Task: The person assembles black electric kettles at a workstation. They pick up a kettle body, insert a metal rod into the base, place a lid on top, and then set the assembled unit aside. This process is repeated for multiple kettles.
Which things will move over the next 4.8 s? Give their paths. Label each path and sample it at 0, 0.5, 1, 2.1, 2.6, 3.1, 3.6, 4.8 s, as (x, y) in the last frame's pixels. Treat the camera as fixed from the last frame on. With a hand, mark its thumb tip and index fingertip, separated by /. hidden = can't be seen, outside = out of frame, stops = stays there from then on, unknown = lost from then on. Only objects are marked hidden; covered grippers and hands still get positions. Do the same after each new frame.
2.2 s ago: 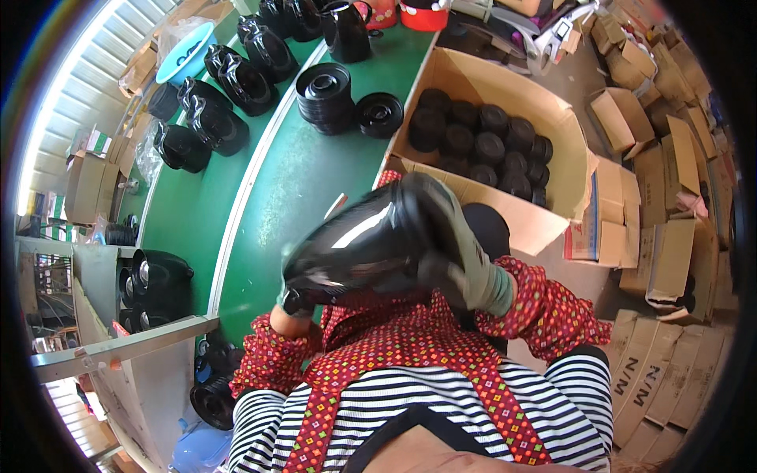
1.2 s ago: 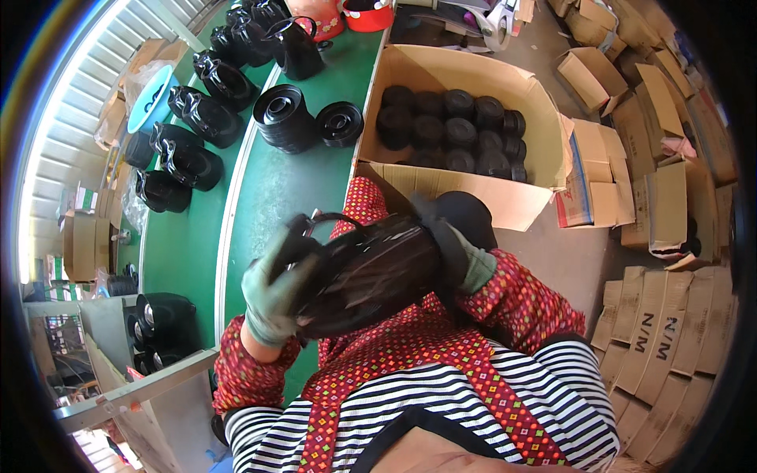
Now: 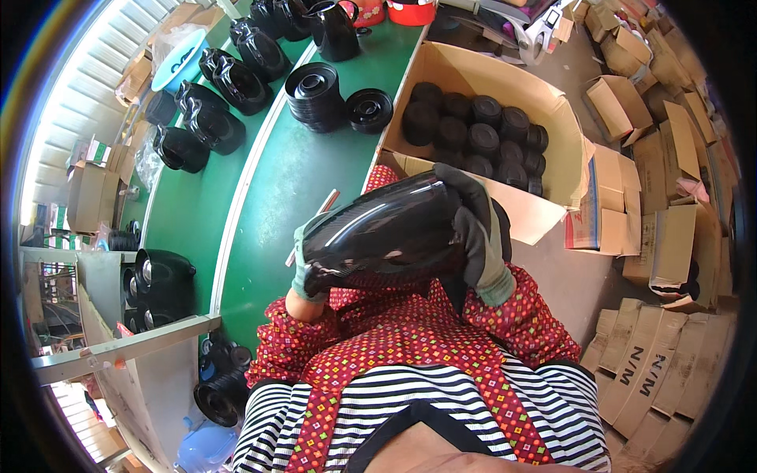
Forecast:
black kettle body: (381, 236) (431, 263) (404, 238) (404, 238) (404, 238) (404, 238) (418, 247) (196, 170)
metal T-handle wrench: (316, 221) (315, 225) (348, 179) hidden hidden (419, 203) (336, 183) (310, 219)
black round lid: (458, 225) (433, 202) (400, 212) (400, 212) (400, 212) (400, 212) (419, 218) hidden
left hand: (355, 239)/(352, 211) (316, 256)/(286, 215) (326, 225)/(325, 186) (422, 247)/(426, 236) (423, 218)/(410, 161) (412, 212)/(421, 193) (321, 203)/(317, 191) (183, 189)/(184, 186)
right hand: (458, 208)/(443, 170) (424, 220)/(403, 210) (402, 182)/(371, 151) (397, 212)/(388, 188) (421, 226)/(412, 186) (443, 224)/(442, 184) (429, 266)/(421, 209) (428, 164)/(418, 159)

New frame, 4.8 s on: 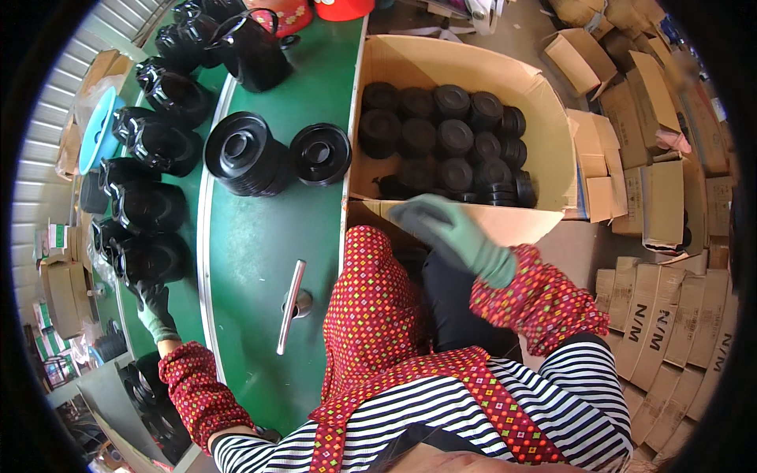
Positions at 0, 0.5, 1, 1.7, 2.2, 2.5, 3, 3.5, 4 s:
black kettle body: (148, 376) (148, 376) (148, 376) (148, 376) (148, 376) (148, 376) (148, 376) (148, 368) (172, 386)
stack of black round lids: (380, 132) (380, 132) (377, 134) (373, 136) (411, 120) (317, 190) (283, 226) (275, 245) (275, 245)
left hand: (144, 285)/(144, 278) (400, 169)/(393, 142) (396, 143)/(371, 125) (401, 145)/(377, 125) (449, 155)/(416, 106) (356, 236)/(323, 174) (316, 267)/(290, 223) (163, 343)/(136, 355) (207, 382)/(183, 381)
right hand: (411, 219)/(397, 210) (401, 144)/(397, 154) (379, 146)/(373, 155) (384, 143)/(373, 151) (430, 112)/(398, 118) (352, 152)/(323, 159) (319, 196)/(312, 192) (353, 160)/(349, 148) (257, 353)/(232, 302)

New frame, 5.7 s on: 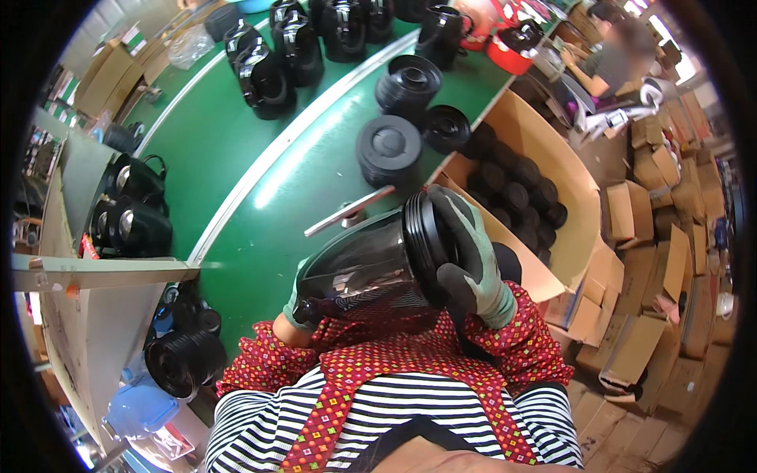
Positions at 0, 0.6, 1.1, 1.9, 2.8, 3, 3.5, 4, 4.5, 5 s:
black kettle body: (361, 270) (403, 296) (429, 293) (463, 298) (433, 301) (447, 280) (490, 300) (475, 302) stops
metal T-handle wrench: (350, 212) (350, 212) (350, 212) (350, 212) (350, 212) (350, 212) (350, 212) (403, 217) (486, 259) (462, 232)
black round lid: (435, 246) (509, 322) (511, 302) (550, 322) (536, 326) (548, 305) (527, 253) (489, 273) stops
left hand: (353, 256)/(376, 239) (401, 291)/(421, 272) (379, 269)/(378, 235) (392, 284)/(390, 240) (419, 296)/(432, 266) (390, 262)/(402, 239) (354, 250)/(347, 201) (362, 247)/(375, 210) (478, 288)/(509, 245) (518, 289)/(523, 265)
right hand: (431, 272)/(437, 189) (466, 369)/(497, 280) (496, 283)/(481, 252) (537, 288)/(510, 237) (479, 368)/(496, 301) (520, 293)/(520, 243) (509, 253)/(486, 235) (476, 248)/(483, 214) (453, 228)/(445, 214) (455, 241)/(429, 239)

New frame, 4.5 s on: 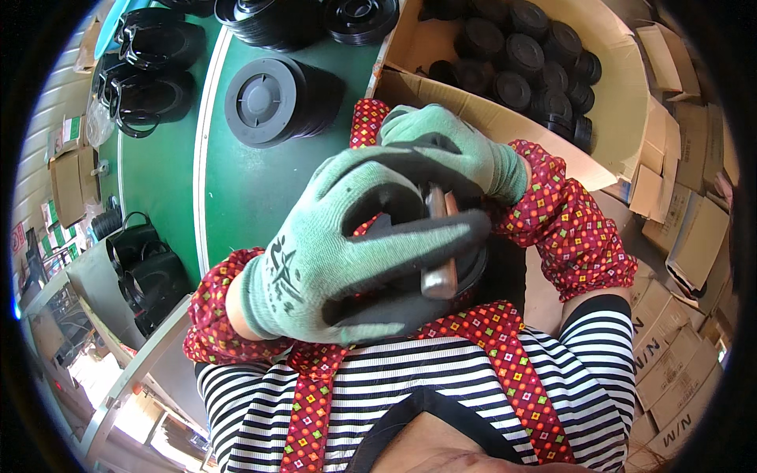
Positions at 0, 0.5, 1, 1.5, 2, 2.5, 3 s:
black kettle body: (468, 272) (468, 272) (468, 272) (468, 272) (468, 272) (430, 283) (400, 208)
metal T-handle wrench: (438, 236) (387, 218) (406, 236) (424, 231) (417, 222) (336, 173) (253, 246)
black round lid: (464, 254) (464, 254) (464, 254) (464, 254) (464, 254) (427, 246) (475, 129)
left hand: (412, 311)/(460, 225) (509, 270)/(518, 222) (474, 380)/(496, 330) (430, 293)/(413, 167) (406, 226)/(419, 176) (315, 193)/(305, 179) (327, 300)/(269, 244)
right hand: (396, 171)/(376, 154) (384, 213)/(355, 212) (400, 242)/(378, 212) (429, 261)/(419, 199) (465, 258)/(440, 184) (443, 301)/(437, 225) (482, 130)/(426, 110)

